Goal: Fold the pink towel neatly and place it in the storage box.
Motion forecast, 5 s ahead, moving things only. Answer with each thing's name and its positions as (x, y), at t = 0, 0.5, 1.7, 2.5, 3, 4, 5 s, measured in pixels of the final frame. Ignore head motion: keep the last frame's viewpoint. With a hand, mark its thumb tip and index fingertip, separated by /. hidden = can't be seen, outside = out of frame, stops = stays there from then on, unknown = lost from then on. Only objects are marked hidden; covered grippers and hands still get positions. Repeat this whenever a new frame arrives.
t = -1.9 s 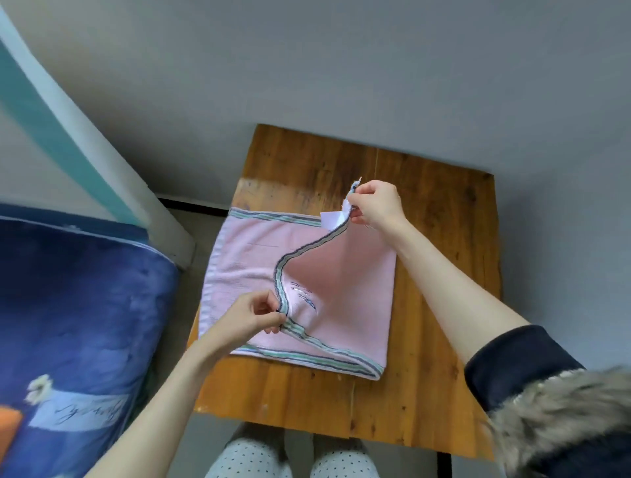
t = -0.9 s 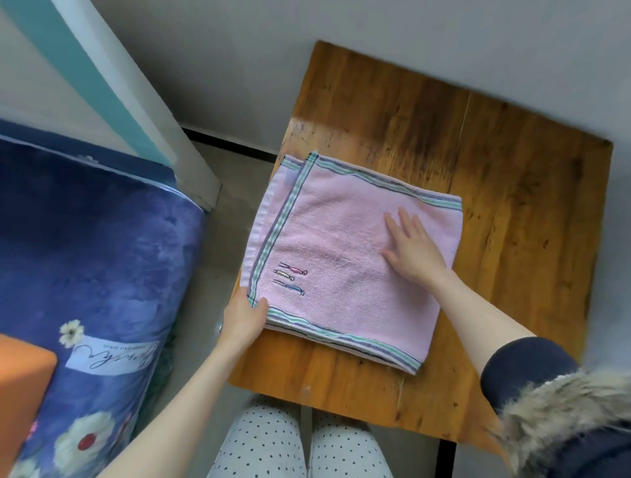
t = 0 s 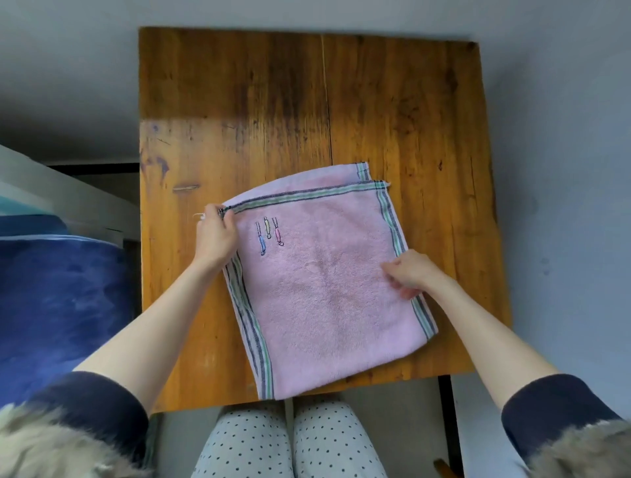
pink towel with striped border: (325, 281) (326, 279) (317, 273) (311, 254) (331, 30) (303, 47) (328, 31)
left hand: (227, 210)/(224, 210) (225, 206)/(234, 221) (223, 216)/(216, 218) (185, 177)/(183, 185) outside outside outside
right hand: (382, 260)/(390, 279) (378, 193)/(377, 197) (349, 166)/(356, 170) (428, 145)/(419, 146) outside outside outside

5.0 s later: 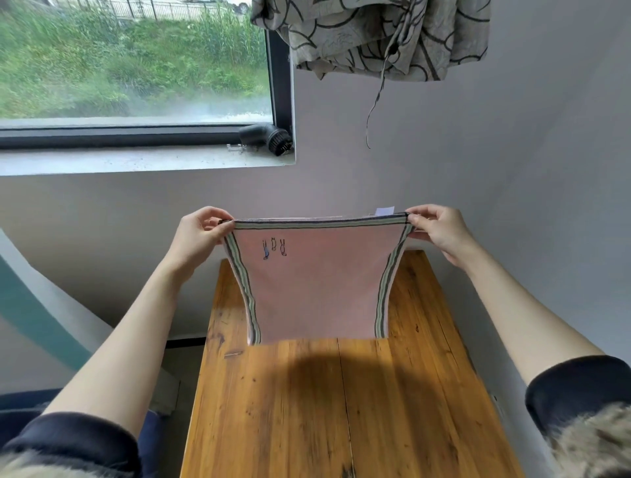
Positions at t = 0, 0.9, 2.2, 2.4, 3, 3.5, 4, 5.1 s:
pink towel with striped border: (317, 279) (326, 408) (324, 375) (322, 376) (325, 379) (324, 376) (326, 379) (348, 366)
left hand: (233, 224)/(234, 222) (254, 440)/(255, 441) (259, 345)/(250, 332) (303, 375)/(301, 352) (302, 376)/(299, 356) (263, 376)/(260, 362) (261, 380)/(257, 386) (364, 356)/(362, 351)
right hand: (409, 218)/(402, 217) (412, 428)/(412, 433) (383, 333)/(390, 327) (336, 382)/(335, 357) (356, 361)/(361, 339) (344, 364)/(351, 343) (317, 379)/(323, 356) (389, 386)/(383, 377)

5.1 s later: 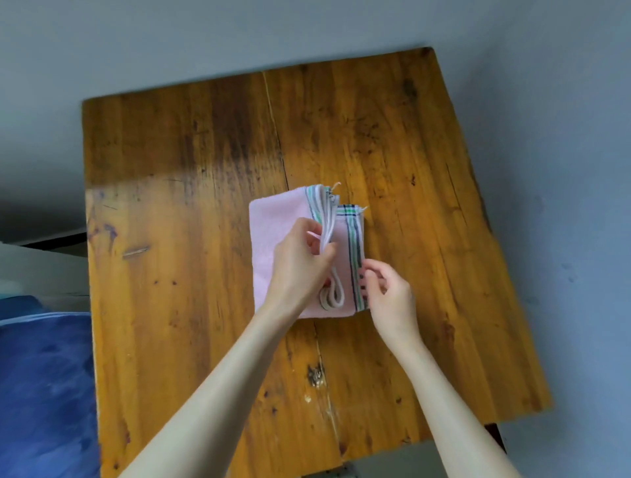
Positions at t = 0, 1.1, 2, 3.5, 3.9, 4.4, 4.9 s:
pink towel with striped border: (306, 253) (319, 259) (318, 259) (280, 324) (120, 450) outside outside
left hand: (328, 238)/(324, 231) (327, 267)/(324, 237) (313, 244)/(310, 216) (236, 338)/(234, 323) outside/(63, 473) outside outside
right hand: (370, 271)/(360, 258) (345, 263)/(344, 238) (336, 244)/(341, 212) (315, 298)/(314, 288) (151, 401)/(152, 390) outside outside

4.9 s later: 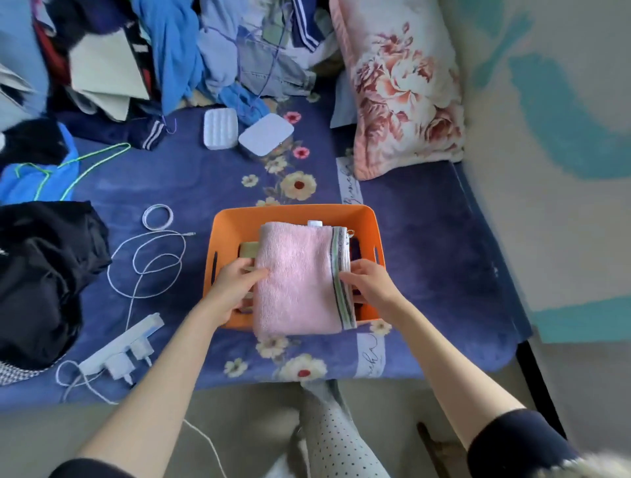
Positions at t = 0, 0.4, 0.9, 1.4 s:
pink towel with striped border: (302, 279) (279, 268) (267, 263) (266, 268)
left hand: (270, 268)/(267, 262) (253, 258)/(248, 258) (240, 255)/(236, 256) (274, 299)/(276, 248)
right hand: (340, 274)/(341, 273) (307, 264)/(307, 262) (292, 262)/(292, 262) (291, 297)/(289, 262)

